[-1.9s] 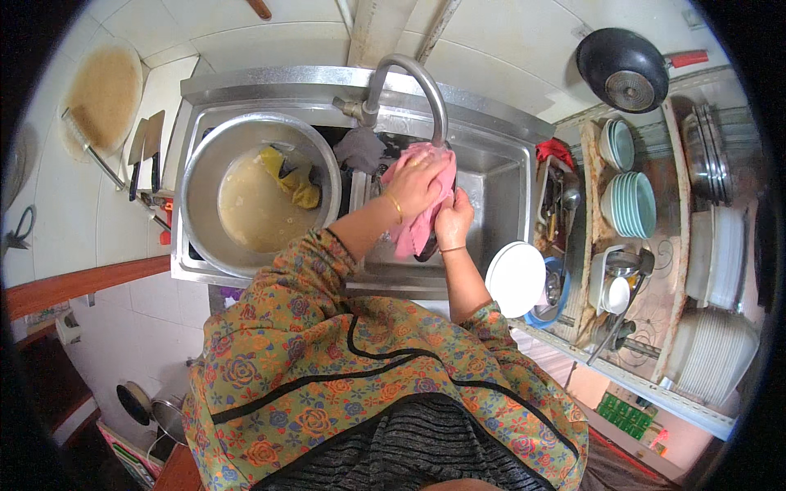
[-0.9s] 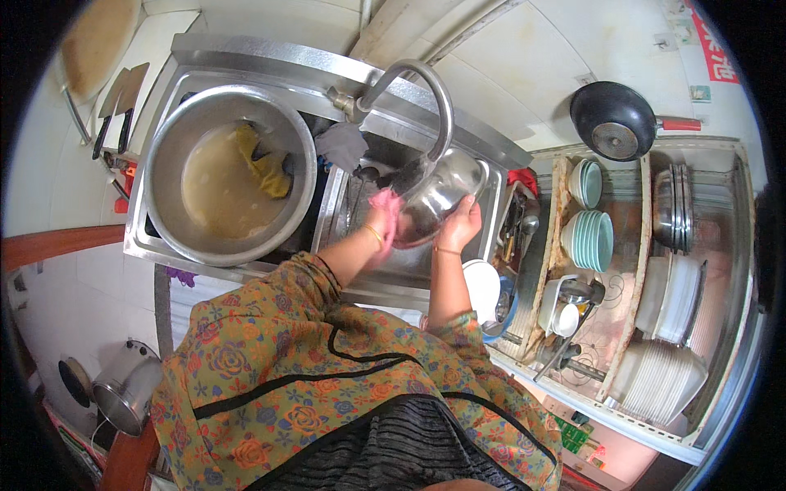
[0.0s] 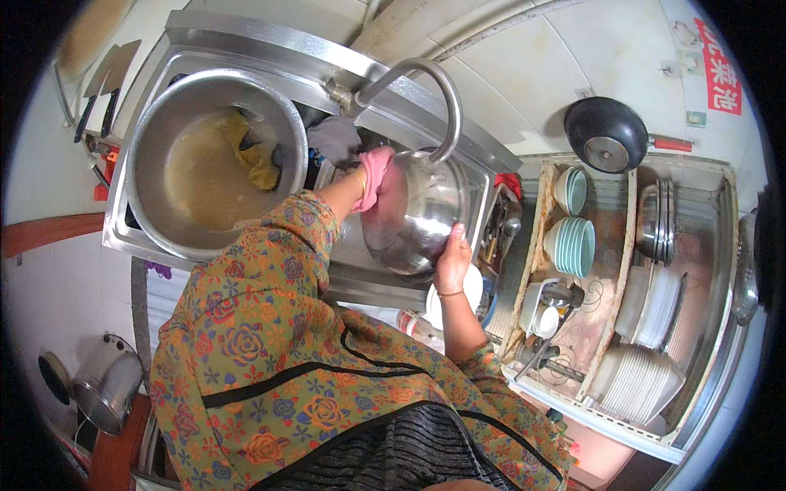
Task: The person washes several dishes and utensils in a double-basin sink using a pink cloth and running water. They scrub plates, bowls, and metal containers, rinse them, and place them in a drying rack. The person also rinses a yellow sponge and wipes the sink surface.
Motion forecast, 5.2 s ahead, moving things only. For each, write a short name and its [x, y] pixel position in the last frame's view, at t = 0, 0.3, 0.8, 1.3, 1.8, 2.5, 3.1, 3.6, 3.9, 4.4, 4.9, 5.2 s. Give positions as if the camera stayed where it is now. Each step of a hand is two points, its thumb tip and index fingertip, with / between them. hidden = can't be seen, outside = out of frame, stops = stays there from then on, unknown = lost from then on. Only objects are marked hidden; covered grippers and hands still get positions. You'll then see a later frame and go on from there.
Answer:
pink cloth: [375, 174] [397, 173] [374, 209] [372, 202] [378, 218] [367, 205] [366, 197] [365, 203] [373, 219] [370, 179] [399, 190] [363, 204]
large steel bowl: [415, 212] [417, 202] [406, 168] [415, 163] [417, 168] [415, 180] [414, 179] [418, 188] [416, 177] [397, 222] [372, 205] [375, 205]
left hand: [393, 158]/[398, 166] [413, 176]/[406, 164] [379, 239]/[370, 215] [374, 195]/[367, 176] [371, 203]/[376, 197] [368, 185]/[360, 176] [364, 185]/[352, 174] [361, 184]/[351, 177] [364, 197]/[354, 192] [385, 167]/[380, 152] [420, 228]/[429, 201] [360, 226]/[366, 218]
right hand: [462, 222]/[445, 243] [450, 183]/[432, 196] [429, 158]/[418, 161] [389, 154]/[381, 156] [442, 210]/[474, 194] [442, 227]/[475, 208] [435, 228]/[471, 207] [442, 232]/[461, 212] [417, 229]/[446, 217] [431, 259]/[432, 243] [405, 245]/[405, 243] [408, 247]/[404, 244]

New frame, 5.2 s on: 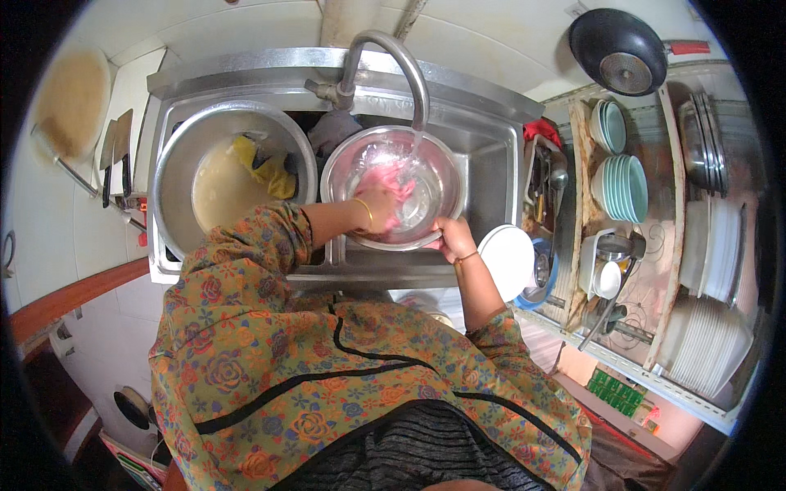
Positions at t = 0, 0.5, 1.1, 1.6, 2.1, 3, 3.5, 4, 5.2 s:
pink cloth: [386, 189] [427, 181] [420, 189] [347, 169] [337, 197] [406, 162] [406, 147] [422, 169] hidden
large steel bowl: [393, 188] [390, 180] [393, 183] [391, 204] [410, 178] [510, 173] [727, 161] [708, 148] hidden
left hand: [387, 212]/[393, 202] [434, 206]/[437, 199] [432, 214]/[436, 204] [341, 168]/[345, 160] [331, 181]/[333, 191] [398, 135]/[394, 142] [409, 131]/[413, 135] [425, 153]/[428, 144] [349, 229]/[350, 213]
right hand: [434, 223]/[429, 221] [426, 219]/[422, 208] [427, 221]/[427, 209] [419, 244]/[415, 240] [447, 202]/[449, 164] [532, 231]/[554, 201] [719, 213]/[718, 208] [548, 127]/[542, 129] [361, 208]/[367, 209]

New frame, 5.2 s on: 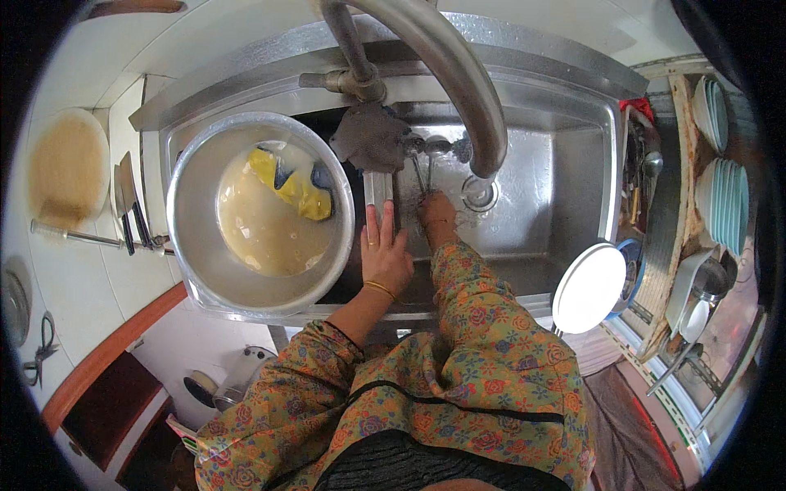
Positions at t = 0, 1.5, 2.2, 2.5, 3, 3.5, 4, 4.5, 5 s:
pink cloth: hidden [441, 128] [437, 119] [445, 125] [467, 166] stops
bunch of steel ladles: [424, 169] [437, 188] [450, 151] [447, 163] [437, 144] [523, 176] [647, 208] [661, 181] hidden
small shallow steel dishes: [710, 280] [710, 280] [710, 280] [710, 280] [710, 280] [710, 280] [710, 280] [710, 280] [705, 259]
left hand: [403, 252]/[403, 231] [427, 143]/[437, 139] [439, 150]/[445, 148] [441, 165]/[436, 150] [407, 115]/[410, 114] [407, 128]/[416, 131] [439, 155]/[439, 146] [392, 227]/[394, 192] [405, 234]/[400, 199]
right hand: [423, 203]/[431, 202] [479, 161]/[487, 142] [476, 129]/[466, 125] [476, 144]/[479, 139] [458, 195]/[464, 177] [531, 212]/[526, 216] [634, 232]/[638, 224] [653, 186]/[660, 185] [718, 267]/[721, 275]

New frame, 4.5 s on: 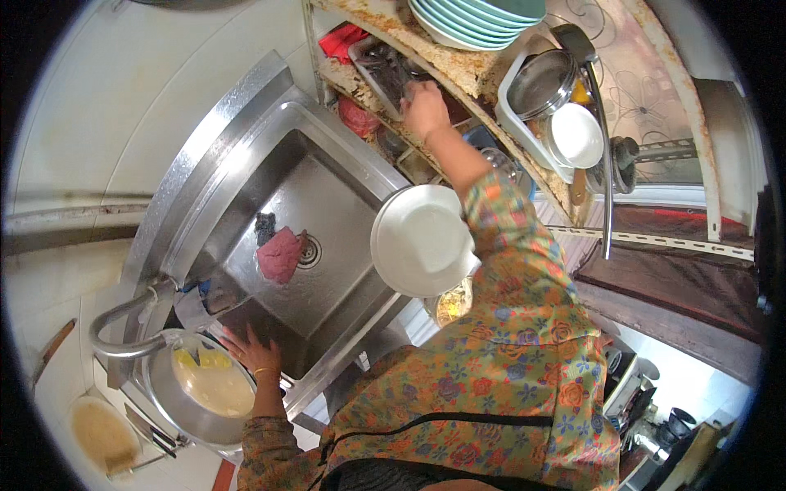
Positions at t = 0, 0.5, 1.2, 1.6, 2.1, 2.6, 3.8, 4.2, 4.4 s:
small shallow steel dishes: [542, 83] [545, 77] [299, 227] [384, 360] [491, 437] [511, 464] [563, 472] [574, 480] outside
left hand: [270, 343]/[248, 325] [278, 341]/[256, 324] [151, 293]/[142, 279] [195, 333]/[180, 319] [363, 344]/[357, 347] [491, 364]/[488, 363] [567, 414]/[565, 414] [578, 422]/[577, 422] [581, 430]/[580, 430]
right hand: [409, 99]/[417, 88] [563, 66]/[579, 66] [334, 300]/[338, 283] [387, 397]/[404, 385] [492, 454]/[493, 449] [503, 477]/[502, 477] [558, 481]/[556, 480] [569, 489]/[567, 488] outside

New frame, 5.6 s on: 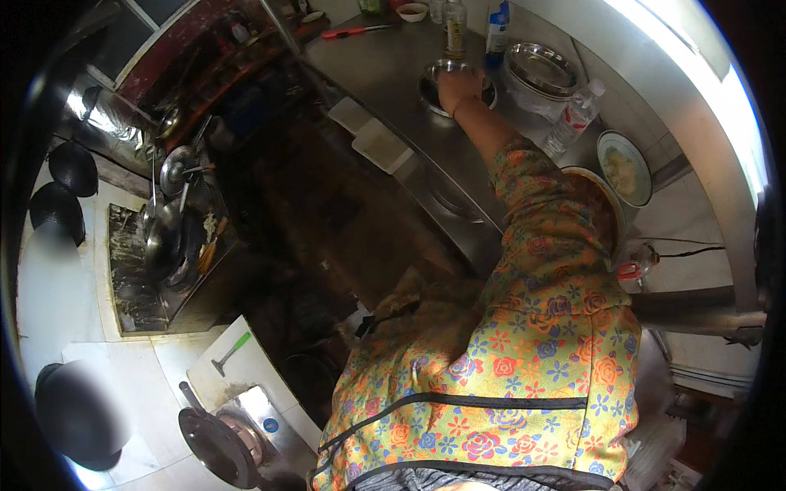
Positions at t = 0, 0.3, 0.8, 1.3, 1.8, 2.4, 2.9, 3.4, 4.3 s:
small shallow steel dishes: [456, 88] [454, 90] [448, 85] [517, 36] [543, 75] [543, 75] [543, 75] hidden hidden
left hand: [352, 392]/[355, 392] [350, 395]/[353, 395] [351, 401]/[355, 401] [360, 404]/[365, 404] [394, 427]/[398, 425] [460, 428]/[461, 427] [502, 444]/[501, 445] [486, 432]/[486, 435] [525, 451]/[523, 451]
right hand: [445, 79]/[452, 80] [485, 89]/[492, 101] [472, 93]/[472, 102] [513, 55]/[528, 64] [465, 51]/[461, 56] [275, 338]/[285, 338] [280, 438]/[283, 434] [262, 391]/[256, 390] [355, 445]/[352, 441]

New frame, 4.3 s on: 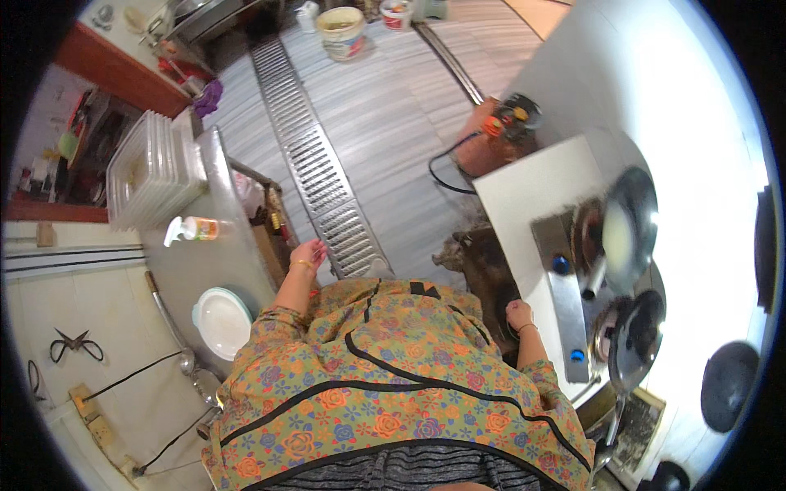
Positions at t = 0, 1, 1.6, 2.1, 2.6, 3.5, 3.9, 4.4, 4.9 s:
left hand: [315, 240]/[318, 242] [285, 199]/[291, 199] [206, 71]/[208, 70] [219, 32]/[221, 30] [220, 11]/[221, 13] outside stops
right hand: [509, 308]/[509, 308] [359, 29]/[362, 32] [402, 48]/[405, 50] outside outside/[348, 0] outside outside outside outside

